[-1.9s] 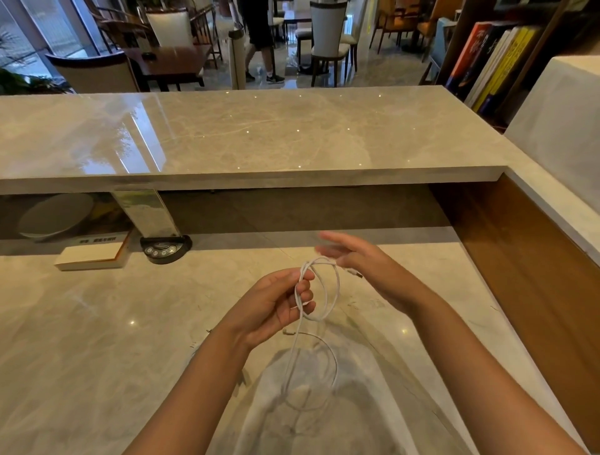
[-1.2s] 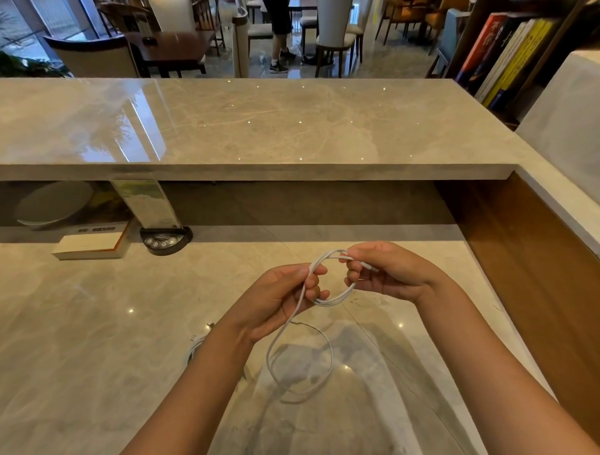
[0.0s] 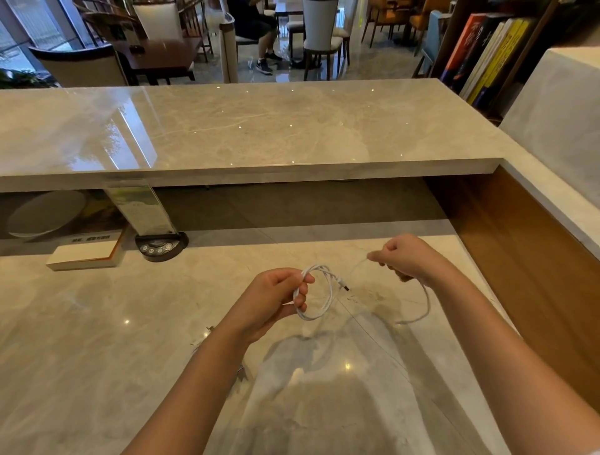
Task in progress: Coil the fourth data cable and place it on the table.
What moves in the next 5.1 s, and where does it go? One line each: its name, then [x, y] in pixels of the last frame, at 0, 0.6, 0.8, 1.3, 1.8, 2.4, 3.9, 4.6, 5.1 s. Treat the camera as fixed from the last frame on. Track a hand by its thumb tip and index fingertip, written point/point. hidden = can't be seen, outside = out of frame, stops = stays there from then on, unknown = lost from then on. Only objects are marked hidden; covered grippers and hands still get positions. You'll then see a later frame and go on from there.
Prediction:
white data cable: [317, 291] [306, 282] [308, 295] [342, 300] [288, 241] [314, 267] [324, 283] [334, 295] [331, 297]
left hand: [299, 276]/[314, 281] [293, 275]/[307, 274] [297, 283]/[311, 284] [322, 289]/[340, 292] [274, 244]/[280, 243] [295, 263]/[301, 259] [309, 284]/[315, 278] [316, 280]/[324, 288] [315, 282]/[323, 288]
right hand: [367, 252]/[376, 268] [298, 301]/[307, 319] [321, 284]/[322, 262] [339, 274]/[334, 280] [306, 306]/[284, 327] [361, 282]/[354, 267] [333, 281]/[328, 279] [361, 274]/[349, 277] [342, 270]/[327, 276]

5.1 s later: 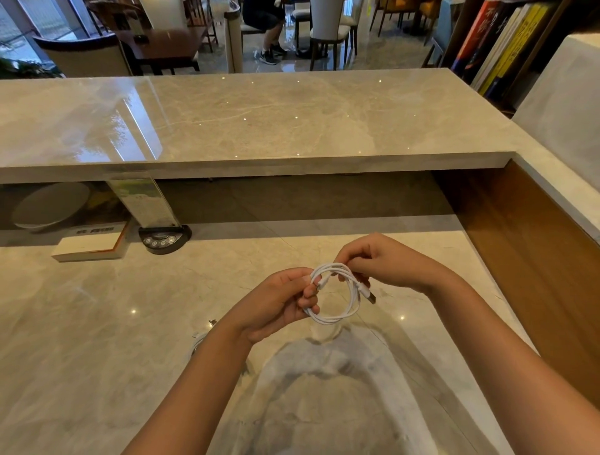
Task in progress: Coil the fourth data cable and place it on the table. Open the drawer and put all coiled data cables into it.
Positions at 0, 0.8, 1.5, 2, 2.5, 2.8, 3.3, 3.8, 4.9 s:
white data cable: [334, 294] [337, 301] [333, 293] [321, 296] [245, 310] [202, 340] [213, 356] [210, 358] hidden
left hand: [317, 278]/[326, 284] [321, 281]/[334, 288] [311, 277]/[331, 273] [302, 272]/[313, 271] [219, 315]/[221, 296] [186, 350]/[184, 332] [196, 363]/[189, 341] [189, 356]/[186, 337] [332, 438]/[317, 388]
right hand: [345, 266]/[330, 272] [313, 265]/[311, 255] [343, 272]/[330, 275] [333, 278]/[328, 276] [255, 294]/[253, 291] [215, 320]/[217, 321] [225, 338]/[225, 337] [219, 336]/[225, 328] outside

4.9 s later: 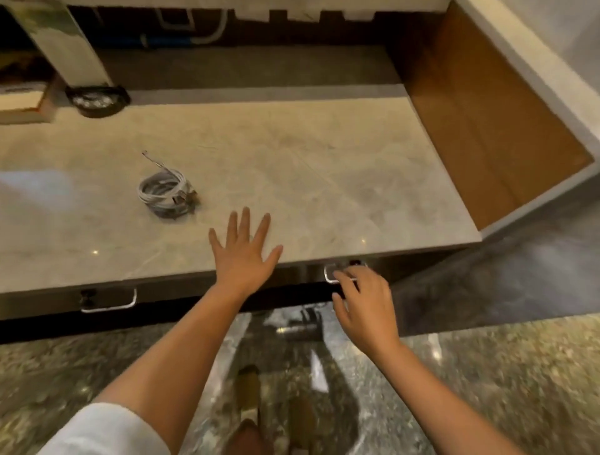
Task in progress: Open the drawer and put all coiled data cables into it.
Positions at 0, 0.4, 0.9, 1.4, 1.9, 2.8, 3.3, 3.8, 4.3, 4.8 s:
bundle of coiled white cables: [168, 193] [168, 193] [168, 193] [168, 193] [168, 193] [168, 193] [162, 192] [178, 191] [242, 177] [304, 227]
white drawer with wooden front: [342, 270] [343, 267] [359, 285] [363, 316] [364, 319] [370, 318] stops
left hand: [280, 243]/[268, 212] [279, 244]/[267, 212] [278, 245]/[267, 214] [279, 246]/[265, 216] [279, 246]/[265, 215] [257, 256]/[247, 224] stops
right hand: [335, 298]/[338, 278] [323, 307]/[333, 278] [329, 356]/[343, 331] [341, 422]/[355, 392] [344, 425]/[357, 396] [224, 195]/[185, 169] [192, 195]/[173, 190] [205, 204]/[199, 196] [253, 192]/[260, 187] [310, 255]/[326, 251]

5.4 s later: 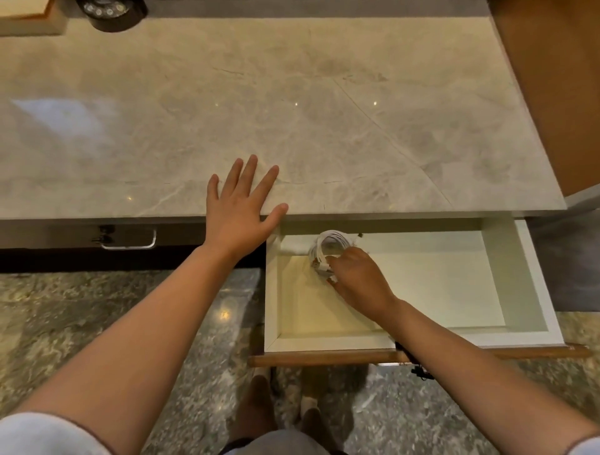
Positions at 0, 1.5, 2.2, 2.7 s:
white drawer with wooden front: [408, 289] [407, 286] [402, 265] [381, 238]
left hand: [283, 202]/[273, 164] [282, 203]/[274, 165] [290, 197]/[280, 161] [292, 195]/[284, 154]
right hand: [337, 288]/[333, 272] [340, 377]/[341, 332] [335, 351]/[352, 304] [331, 282]/[346, 237]

